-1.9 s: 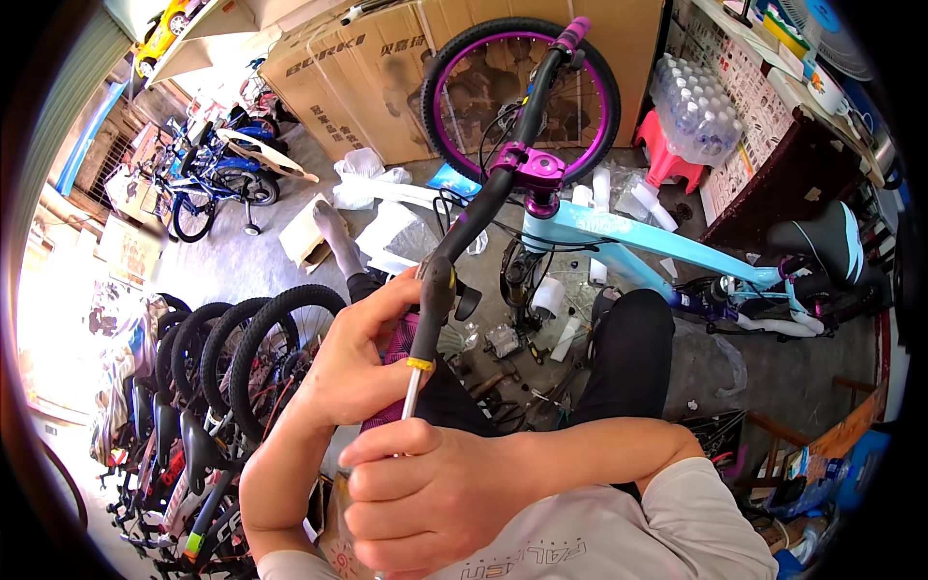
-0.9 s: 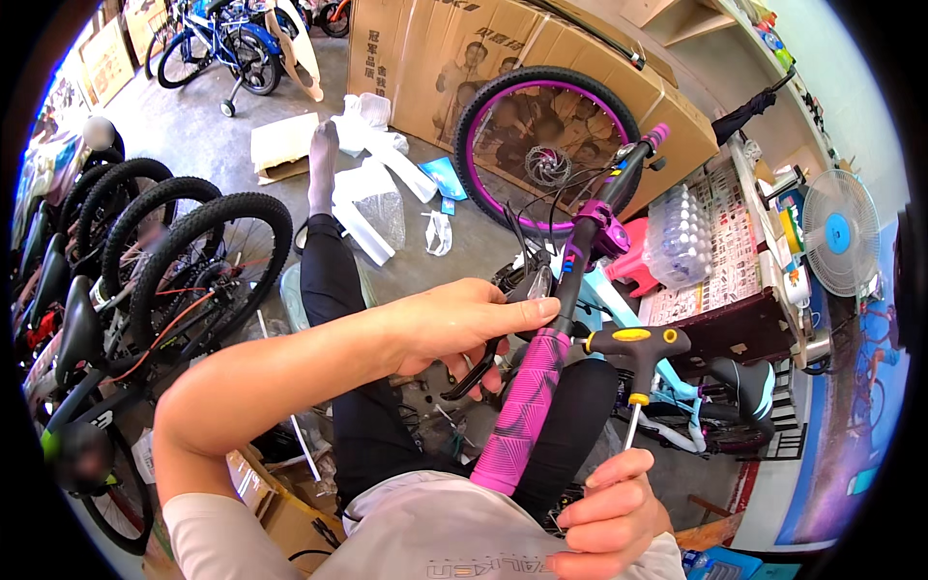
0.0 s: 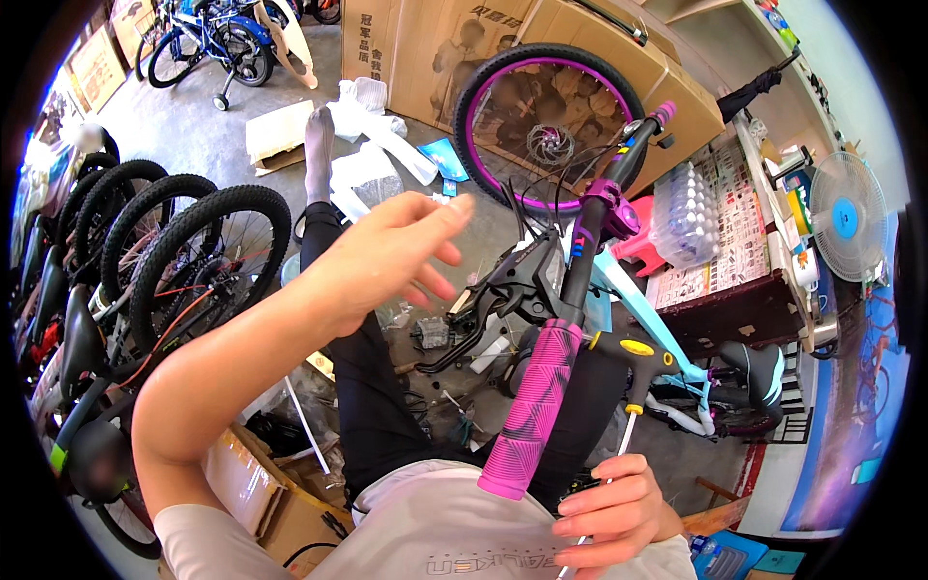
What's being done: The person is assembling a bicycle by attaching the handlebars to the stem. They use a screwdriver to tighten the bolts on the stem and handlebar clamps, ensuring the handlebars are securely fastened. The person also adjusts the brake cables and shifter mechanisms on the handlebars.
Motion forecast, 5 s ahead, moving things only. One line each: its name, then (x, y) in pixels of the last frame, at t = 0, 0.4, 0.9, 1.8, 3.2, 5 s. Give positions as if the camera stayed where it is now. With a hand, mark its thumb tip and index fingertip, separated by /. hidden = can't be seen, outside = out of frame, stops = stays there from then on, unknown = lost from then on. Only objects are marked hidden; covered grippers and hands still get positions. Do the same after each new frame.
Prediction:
black and yellow T-handle hex wrench: (639, 380) (634, 384) (631, 385) (629, 383) (611, 373) hidden
black brake lever with gear shifter: (515, 289) (515, 289) (515, 289) (529, 269) (524, 267) (493, 230)
left hand: (472, 205)/(454, 238) (479, 387)/(434, 305) (507, 499)/(449, 324) (586, 303)/(522, 291) (497, 419)/(560, 308) (468, 346)/(405, 258)
right hand: outside/(562, 555) (629, 424)/(650, 392) (595, 416)/(634, 353) (592, 420)/(635, 353) (579, 410)/(621, 346) unknown

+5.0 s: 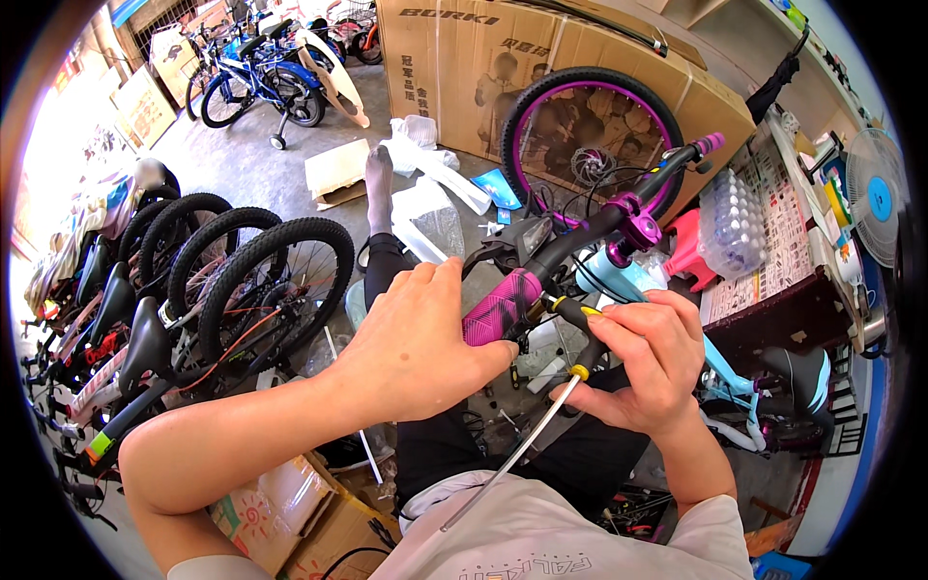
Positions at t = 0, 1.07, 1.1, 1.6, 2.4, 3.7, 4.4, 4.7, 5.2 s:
black and yellow T-handle hex wrench: hidden (589, 354) (588, 354) (584, 356) (580, 358) hidden (576, 351) (583, 308) (595, 269)
black brake lever with gear shifter: (516, 246) (526, 236) (526, 238) (520, 241) (510, 245) (507, 240) (507, 239) (506, 240) (494, 244)
left hand: (497, 347)/(446, 275) (574, 253)/(504, 244) (576, 261)/(507, 255) (573, 278)/(507, 276) (512, 318)/(460, 269) (533, 284)/(465, 254) (530, 283)/(462, 246) (529, 278)/(460, 251) (525, 279)/(460, 237)

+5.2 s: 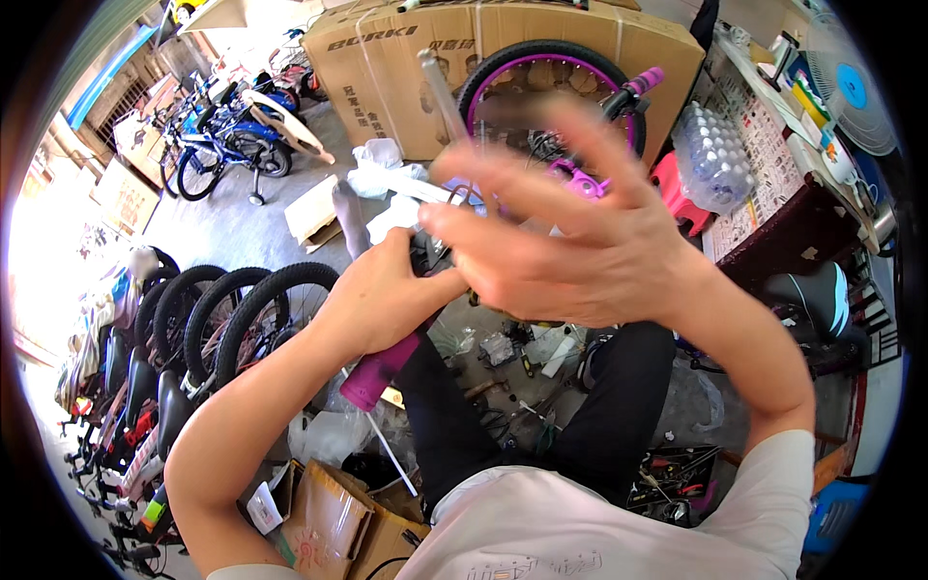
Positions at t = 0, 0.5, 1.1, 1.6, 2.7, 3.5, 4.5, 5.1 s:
black and yellow T-handle hex wrench: (490, 254) (506, 264) (533, 293) (531, 299) (527, 291) (689, 95) (666, 97) (648, 82)
left hand: (460, 276)/(404, 250) (459, 284)/(405, 245) (457, 286)/(410, 255) (452, 285)/(404, 252) (438, 271)/(402, 234) (611, 123)/(580, 104) (626, 131)/(601, 128) (605, 125)/(590, 117)
right hand: (495, 277)/(491, 227) (520, 276)/(510, 255) (531, 332)/(520, 255) (533, 332)/(524, 260) (493, 343)/(517, 273) (671, 83)/(672, 93) (636, 73)/(652, 106) (628, 60)/(643, 79)

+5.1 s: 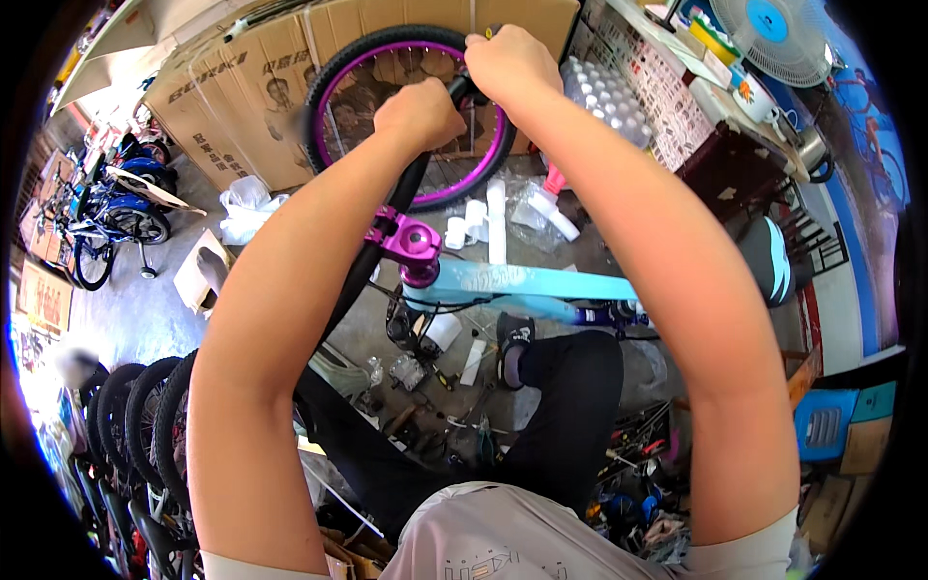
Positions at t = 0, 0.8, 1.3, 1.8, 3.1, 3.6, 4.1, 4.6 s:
black and yellow T-handle hex wrench: (505, 61) (518, 52) (481, 45) (480, 61) (525, 82) (530, 83) (535, 81) (541, 76)
left hand: (457, 124)/(440, 116) (456, 130)/(441, 116) (451, 134)/(432, 116) (461, 135)/(431, 113) (469, 109)/(419, 121) (474, 109)/(420, 118) (483, 104)/(429, 112) (488, 95)/(438, 97)
right hand: (474, 40)/(498, 58) outside/(552, 1) outside (376, 14)/outside outside outside (515, 17)/outside (529, 16)/outside

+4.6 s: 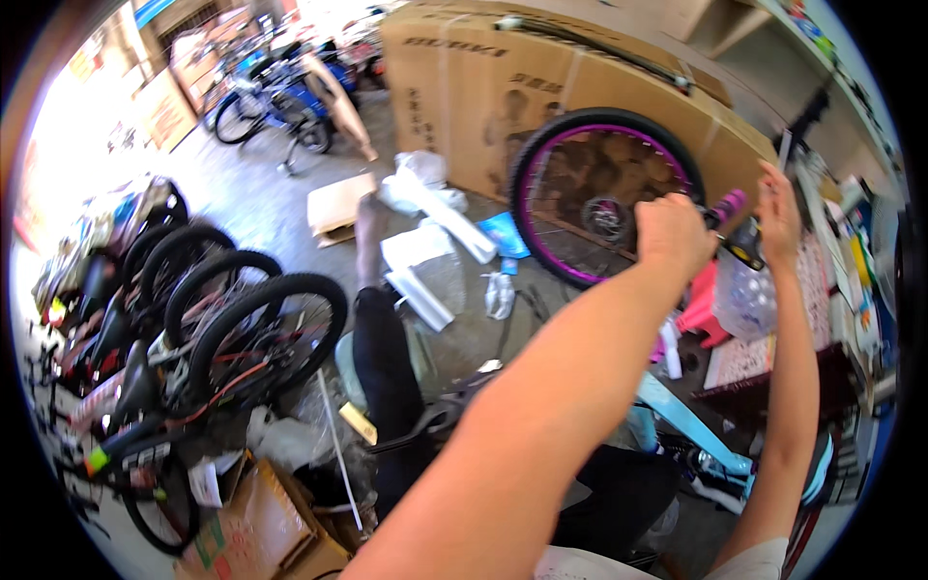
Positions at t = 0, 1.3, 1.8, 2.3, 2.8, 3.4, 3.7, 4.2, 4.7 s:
black and yellow T-handle hex wrench: (748, 241) (741, 247) (724, 264) (724, 246) (715, 249) (723, 247) (706, 243) (703, 250) (702, 252)
left hand: (710, 236)/(673, 212) (693, 238)/(660, 213) (697, 240)/(660, 211) (572, 38)/(514, 4) (394, 196)/(387, 102) (329, 508)/(319, 476) (550, 238)/(521, 201) (696, 225)/(644, 226) (697, 226)/(645, 223)
right hand: (763, 186)/(762, 164) (753, 193)/(755, 177) (741, 263)/(719, 263) (738, 257)/(713, 263) (712, 266)/(723, 252) (712, 271)/(730, 251) (700, 269)/(723, 251) (699, 277)/(722, 258) (694, 274)/(717, 259)

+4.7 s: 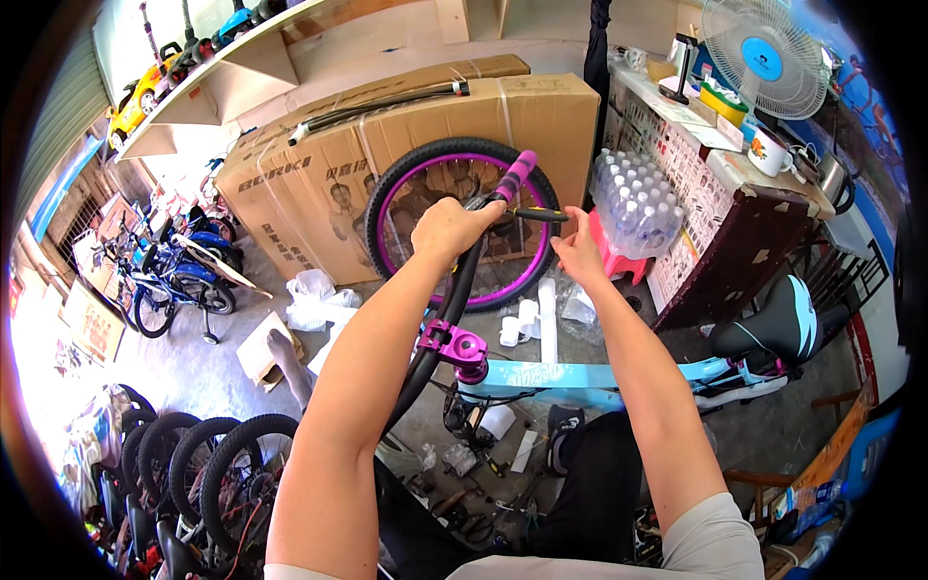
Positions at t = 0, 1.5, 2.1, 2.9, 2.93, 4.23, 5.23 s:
left hand: (501, 210)/(463, 237) (440, 182)/(411, 148) (480, 234)/(462, 212) stops
right hand: (552, 241)/(568, 212) (551, 245)/(561, 214) (551, 245)/(565, 211) (549, 261)/(559, 238) (545, 267)/(555, 245) (530, 240)/(523, 214) (538, 236)/(520, 198)

